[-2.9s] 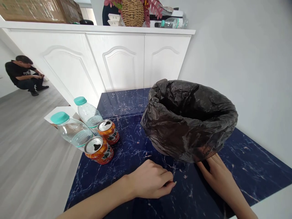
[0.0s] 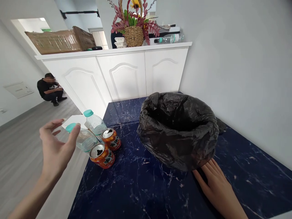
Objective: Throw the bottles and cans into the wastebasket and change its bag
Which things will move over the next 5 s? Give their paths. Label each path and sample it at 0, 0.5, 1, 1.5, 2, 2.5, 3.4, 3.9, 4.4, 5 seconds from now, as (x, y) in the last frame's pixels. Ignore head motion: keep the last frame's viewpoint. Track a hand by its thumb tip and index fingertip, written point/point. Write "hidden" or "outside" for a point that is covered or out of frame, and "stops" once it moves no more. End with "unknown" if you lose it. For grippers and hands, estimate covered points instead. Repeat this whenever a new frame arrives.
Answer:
clear plastic bottle with teal cap: (85, 139) (105, 126) (154, 94) (166, 110) hidden hidden hidden hidden hidden hidden
clear plastic bottle with teal cap: (95, 124) (95, 124) (95, 124) (95, 124) (95, 124) (95, 124) (169, 96) (188, 122) stops

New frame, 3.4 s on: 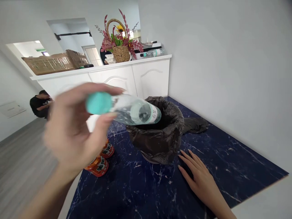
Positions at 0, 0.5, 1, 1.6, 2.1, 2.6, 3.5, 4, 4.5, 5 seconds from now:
clear plastic bottle with teal cap: (128, 109) (157, 125) stops
orange soda can: (107, 150) (107, 150) (107, 150) (110, 149) (113, 136) (93, 119) (145, 123) stops
orange soda can: (98, 167) (98, 167) (98, 167) (98, 167) (98, 167) (98, 167) (98, 167) (96, 165) (98, 153) (118, 108)
left hand: (126, 115)/(120, 91) (132, 116)/(139, 101) (118, 135)/(105, 118) (116, 148)/(111, 142) (121, 137)/(113, 130) (114, 122)/(90, 106) (131, 107)/(129, 97) (101, 164)/(98, 150) (104, 152)/(95, 144) (128, 108)/(111, 97)

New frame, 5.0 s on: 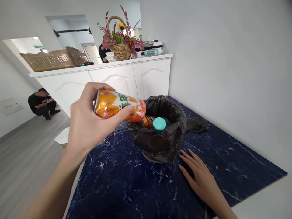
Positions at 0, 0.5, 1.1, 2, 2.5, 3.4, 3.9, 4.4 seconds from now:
orange soda can: (120, 106) (154, 112) (154, 112) (154, 112) (154, 112) hidden hidden hidden
black trash bag: (157, 131) (157, 131) (157, 131) (159, 126) (160, 106) (152, 100) (149, 112) (151, 113)
left hand: (131, 106)/(113, 94) (149, 86)/(145, 86) (130, 114)/(135, 116) (130, 107)/(130, 107) (117, 74)/(109, 79) (87, 81)/(77, 83) (83, 102)/(96, 106) (122, 101)/(129, 103)
right hand: (180, 168)/(178, 155) (180, 166)/(177, 155) (179, 167)/(177, 155) (189, 117)/(185, 118) (202, 66)/(214, 69) (223, 69)/(236, 74) (240, 81)/(213, 90) (182, 96)/(173, 97)

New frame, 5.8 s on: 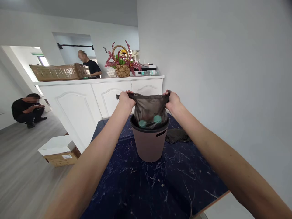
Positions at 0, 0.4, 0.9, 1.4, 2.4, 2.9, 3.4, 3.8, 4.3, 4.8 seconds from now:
black trash bag: (150, 111) (152, 101) (115, 118) outside (113, 199) (114, 203) (116, 207) (120, 205) (122, 201) (123, 204)
left hand: (121, 85)/(125, 87) (119, 67)/(118, 68) unknown
right hand: (169, 84)/(166, 86) (177, 75)/(174, 74) (177, 19)/(171, 2) (114, 143)/(114, 157) outside/(106, 199) unknown

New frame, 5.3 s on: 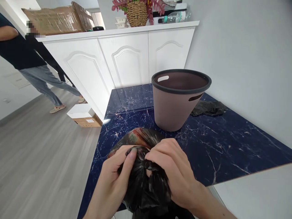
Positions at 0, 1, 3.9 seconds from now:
black trash bag: (141, 167) (143, 164) (250, 129)
left hand: (138, 150)/(145, 160) (101, 151)/(95, 172) (119, 162)/(120, 164)
right hand: (155, 162)/(144, 162) (182, 164)/(176, 172) (248, 131)/(251, 123)

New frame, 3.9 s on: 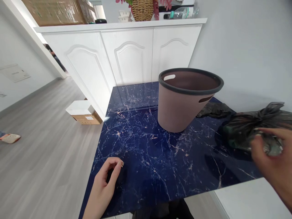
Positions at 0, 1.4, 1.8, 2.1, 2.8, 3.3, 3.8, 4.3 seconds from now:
crumpled spare black trash bag: (214, 111) (214, 111) (214, 111) (214, 111) (214, 111) (215, 108) (206, 123) (164, 157)
left hand: (122, 163)/(122, 165) (142, 138)/(140, 140) (141, 135)/(137, 137) (140, 134)/(136, 137) (141, 133)/(138, 136) (141, 133)/(138, 136) (141, 134)/(138, 138) (137, 128)/(152, 129)
right hand: (259, 135)/(262, 126) (196, 152)/(192, 150) (195, 154)/(190, 152) (195, 155)/(190, 152) (196, 144)/(190, 138) (193, 120)/(194, 116) (195, 145)/(189, 137) (193, 147)/(167, 138)

